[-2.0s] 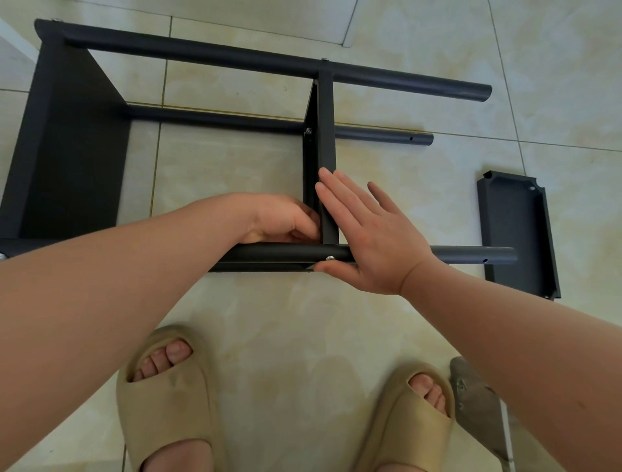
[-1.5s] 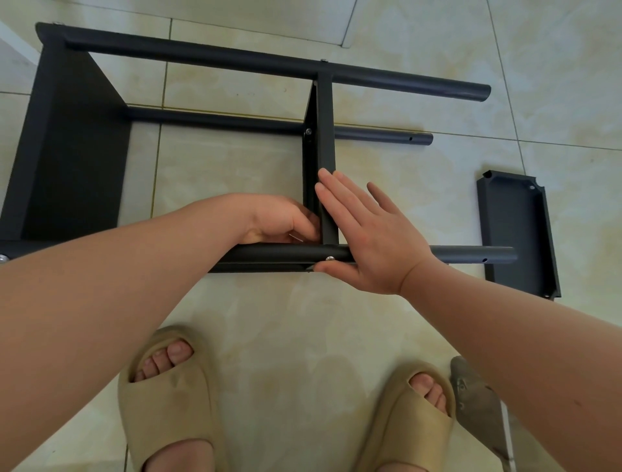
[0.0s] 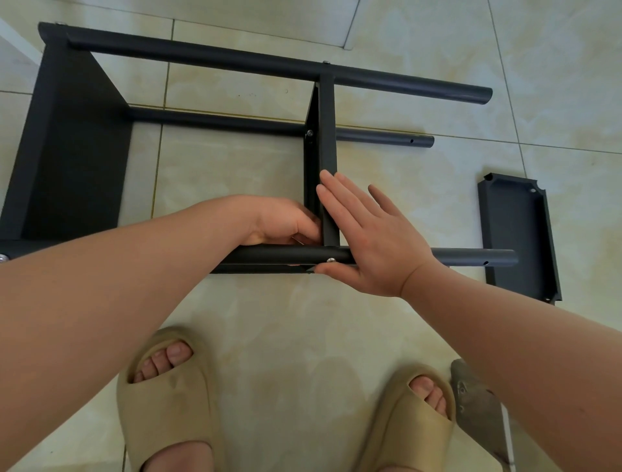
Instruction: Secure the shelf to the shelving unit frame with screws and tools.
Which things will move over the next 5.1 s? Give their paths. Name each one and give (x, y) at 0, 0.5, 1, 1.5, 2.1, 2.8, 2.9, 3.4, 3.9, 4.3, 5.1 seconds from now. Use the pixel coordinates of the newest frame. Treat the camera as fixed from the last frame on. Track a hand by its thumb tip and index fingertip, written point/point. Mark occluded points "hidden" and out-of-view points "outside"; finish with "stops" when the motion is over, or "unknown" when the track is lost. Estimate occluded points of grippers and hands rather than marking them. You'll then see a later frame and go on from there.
left hand: (318, 246)/(326, 251) (319, 246)/(326, 251) (321, 246)/(325, 251) (324, 244)/(328, 250) (321, 247)/(327, 250) (317, 244)/(331, 249) (321, 245)/(329, 254) (320, 243)/(329, 251) (318, 246)/(329, 249) (316, 245)/(324, 249) (296, 217)/(291, 222)

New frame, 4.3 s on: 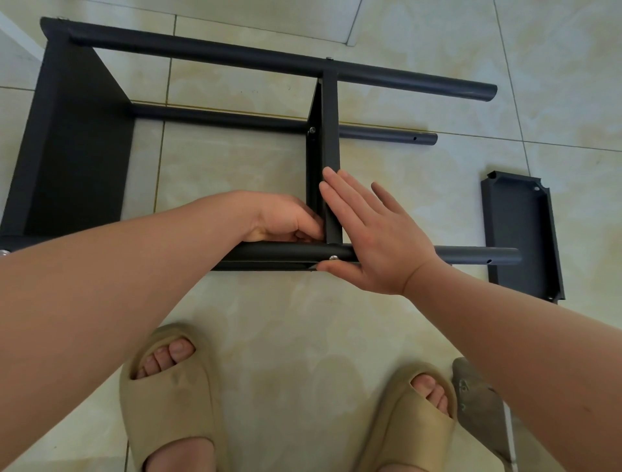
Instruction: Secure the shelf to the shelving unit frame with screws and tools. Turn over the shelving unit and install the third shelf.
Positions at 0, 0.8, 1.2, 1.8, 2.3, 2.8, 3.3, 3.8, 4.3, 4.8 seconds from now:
black metal shelving unit: (326, 156) (321, 156) (319, 167) (302, 177) (330, 117) (377, 23) (305, 59) (303, 65) (324, 82) (324, 82)
left hand: (318, 243)/(326, 246) (299, 214)/(293, 219) (325, 165)/(328, 146) (352, 78)/(361, 70) outside unknown
right hand: (317, 258)/(328, 182) (317, 262)/(325, 182) (381, 264)/(379, 226) (408, 256)/(396, 240) (504, 234)/(503, 190) unknown

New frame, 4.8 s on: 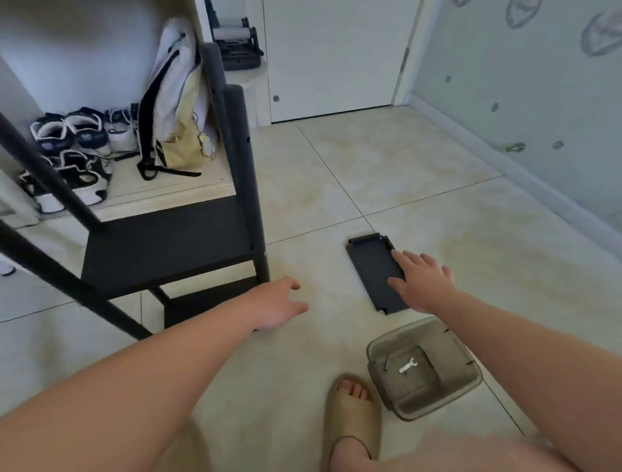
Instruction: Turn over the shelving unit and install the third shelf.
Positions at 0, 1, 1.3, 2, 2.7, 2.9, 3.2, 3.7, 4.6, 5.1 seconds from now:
black shelf panel with notched corners: (379, 272) (387, 270) (392, 270) (411, 115) outside outside outside outside (56, 25) (81, 74)
left hand: (307, 304)/(299, 285) (386, 297)/(385, 295) (377, 284)/(373, 285) (343, 163)/(343, 146) outside outside outside outside outside outside
right hand: (390, 274)/(394, 246) (402, 283)/(412, 276) (414, 275)/(409, 285) (473, 131)/(461, 147) outside outside outside outside (181, 9)/outside (209, 45)/(210, 51)

